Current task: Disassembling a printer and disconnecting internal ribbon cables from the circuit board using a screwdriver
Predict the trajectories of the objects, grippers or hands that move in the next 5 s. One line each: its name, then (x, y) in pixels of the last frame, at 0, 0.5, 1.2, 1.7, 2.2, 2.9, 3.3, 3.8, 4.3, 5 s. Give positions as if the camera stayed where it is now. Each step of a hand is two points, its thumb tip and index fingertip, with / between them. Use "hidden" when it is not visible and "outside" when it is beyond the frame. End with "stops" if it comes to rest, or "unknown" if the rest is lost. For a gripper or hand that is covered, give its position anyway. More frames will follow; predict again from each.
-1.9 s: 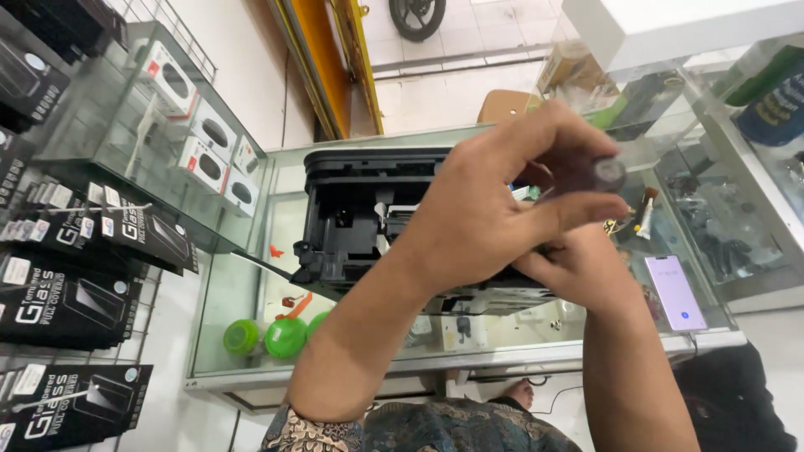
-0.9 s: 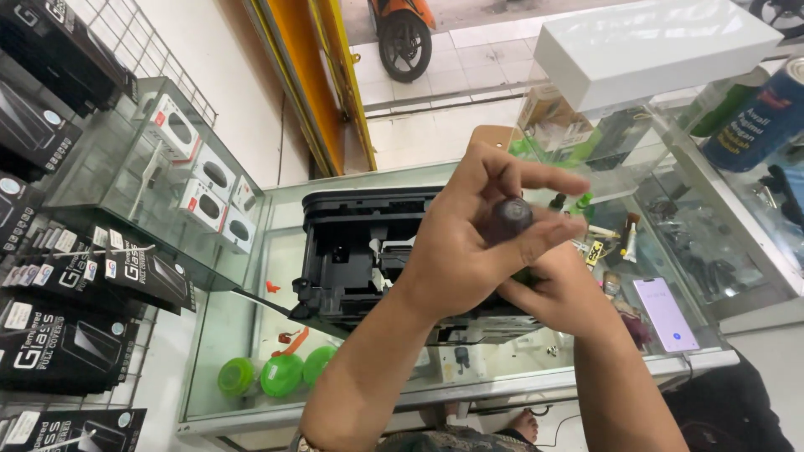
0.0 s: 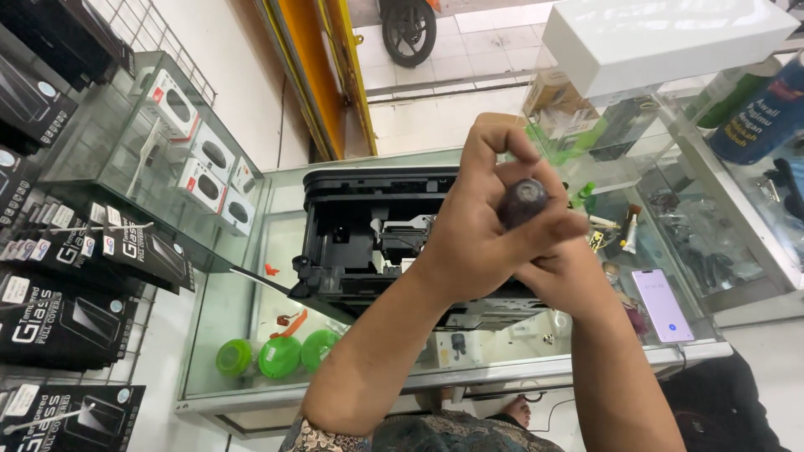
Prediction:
screwdriver with translucent gray handle: (519, 208) (549, 196) (517, 194) (537, 196) (515, 192) (540, 196) (645, 163) (655, 140) (614, 132) (604, 147)
left hand: (581, 228)/(531, 166) (534, 194)/(597, 153) (576, 198)/(523, 160) (524, 173)/(586, 159) (552, 194)/(531, 164) (480, 165)/(473, 118) (483, 192)/(478, 165) (493, 197)/(478, 166) stops
right hand: (505, 253)/(501, 248) (520, 253)/(525, 267) (496, 254)/(496, 247) (507, 248)/(517, 255) (497, 250)/(504, 255) (498, 244)/(500, 191) (579, 187)/(598, 168) (594, 184)/(599, 160) (567, 175)/(572, 150) (566, 185)/(558, 163)

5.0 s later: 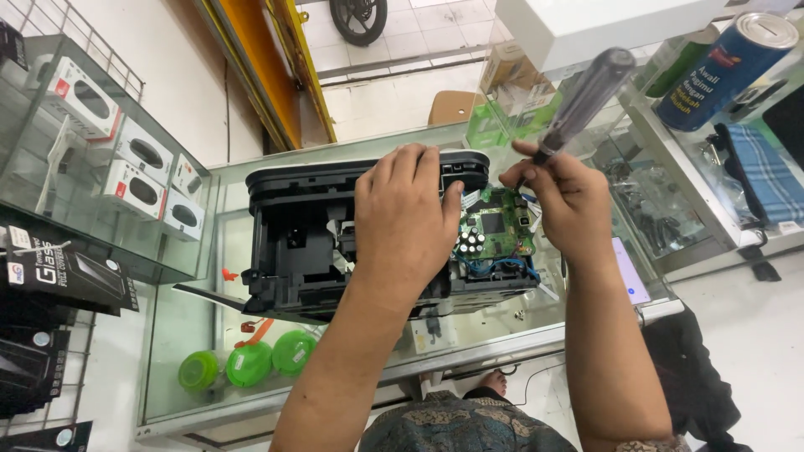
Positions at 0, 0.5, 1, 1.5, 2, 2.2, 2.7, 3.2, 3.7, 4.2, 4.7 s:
screwdriver with translucent gray handle: (565, 126) (562, 120) (581, 120) (596, 83) (576, 78) (587, 112) (565, 116) (563, 125) (575, 87) (586, 77) (578, 82)
left hand: (458, 188)/(436, 152) (529, 112)/(511, 64) (632, 85)/(662, 47) (665, 107)/(590, 58) (647, 98)/(572, 73) (607, 65)/(658, 18) (587, 56)/(655, 30) (596, 65)/(650, 61) (611, 89)/(630, 65) (614, 84)/(630, 66) (607, 90)/(569, 65)
right hand: (529, 167)/(520, 144) (530, 168)/(514, 170) (533, 166)/(521, 188) (531, 173)/(514, 171) (527, 172)/(506, 191) (529, 170)/(508, 189) (521, 175)/(502, 196) (524, 173)/(506, 189) (525, 175)/(508, 189) (525, 178)/(510, 162) (524, 178)/(511, 154)

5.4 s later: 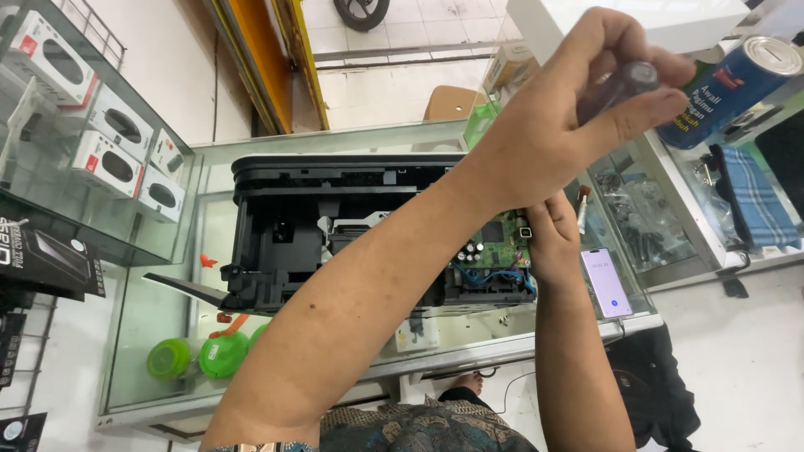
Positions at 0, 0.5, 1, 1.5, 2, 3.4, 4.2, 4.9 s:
screwdriver with translucent gray handle: (608, 95) (613, 105) (635, 114) (610, 133) (581, 36) (395, 187) (402, 178) (405, 174)
left hand: (667, 110)/(650, 77) (673, 119)/(644, 89) (656, 95)/(725, 74) (613, 179)/(630, 158) (640, 35)/(607, 56) (395, 197)/(391, 169) (395, 199)/(391, 165) (392, 190)/(388, 166)
right hand: (530, 192)/(521, 163) (525, 194)/(511, 204) (527, 190)/(510, 182) (531, 194)/(521, 183) (538, 192)/(511, 191) (502, 312)/(496, 306) (577, 237)/(578, 229) (454, 278)/(465, 278)

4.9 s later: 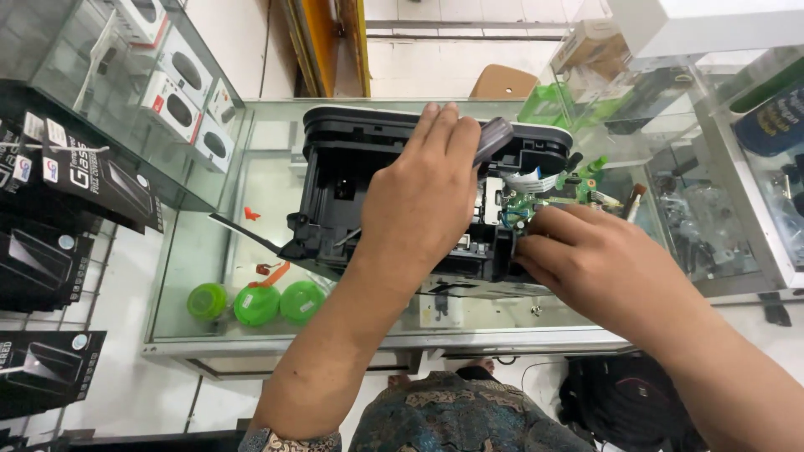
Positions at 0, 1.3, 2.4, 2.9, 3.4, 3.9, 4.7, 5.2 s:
screwdriver with translucent gray handle: (486, 142) (481, 145) (475, 157) stops
small round metal piece: hidden hidden hidden (590, 264) (598, 252) (547, 252) hidden hidden
left hand: (469, 158)/(470, 132) (481, 160)/(477, 135) (471, 169)/(470, 146) stops
right hand: (519, 256)/(530, 258) (655, 236)/(637, 231) (545, 327)/(543, 302) (596, 269)/(597, 261) (607, 263)/(606, 256) (557, 268)/(552, 253) (546, 258)/(538, 244) (542, 272)/(527, 263)

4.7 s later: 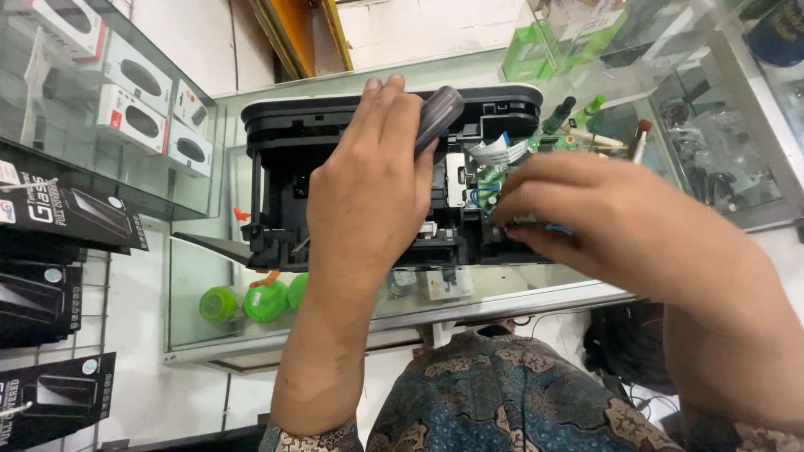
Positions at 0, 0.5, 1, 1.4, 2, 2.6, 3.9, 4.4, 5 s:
screwdriver with translucent gray handle: (431, 122) (432, 126) (435, 128) (435, 126) (433, 128) (435, 130) (442, 118) (442, 121) (506, 62)
small round metal piece: hidden hidden (520, 205) (503, 163) (534, 152) hidden hidden hidden hidden
left hand: (426, 150)/(419, 111) (428, 149)/(423, 114) (430, 155)/(423, 123) (432, 148)/(420, 121) (430, 146)/(418, 123) (433, 147)/(420, 126) (439, 141)/(428, 115) (447, 132)/(435, 98) (567, 61)/(517, 52)
right hand: (514, 234)/(505, 219) (520, 245)/(502, 238) (533, 215)/(532, 207) (523, 181)/(506, 175) (552, 161)/(545, 156) (557, 271)/(554, 252) (507, 172)/(509, 151) (528, 249)/(505, 212) (542, 266)/(538, 227)

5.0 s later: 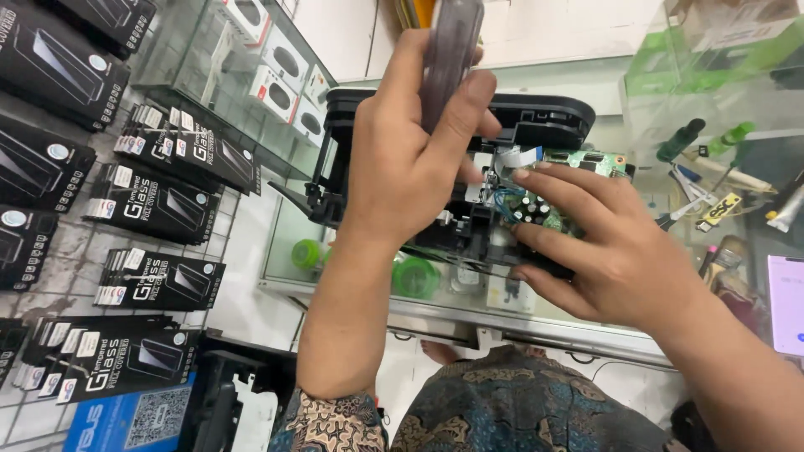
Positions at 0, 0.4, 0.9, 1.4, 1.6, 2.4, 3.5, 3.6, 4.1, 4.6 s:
screwdriver with translucent gray handle: (446, 75) (510, 75) outside (521, 2) outside (542, 47) (566, 52) (553, 49) (541, 84) (537, 73)
left hand: (481, 79)/(475, 67) outside/(524, 20) outside (555, 6)/(524, 3) (563, 10)/(531, 9) (579, 30)/(527, 58) (596, 43)/outside (603, 19)/outside (537, 1)/outside outside
right hand: (513, 271)/(522, 234) (522, 251)/(536, 180) (515, 258)/(529, 178) (523, 254)/(526, 198) (524, 254)/(539, 193) (533, 140)/(542, 125) (559, 129)/(520, 126) (550, 135)/(516, 115) (516, 142)/(515, 158) (519, 139)/(513, 153)

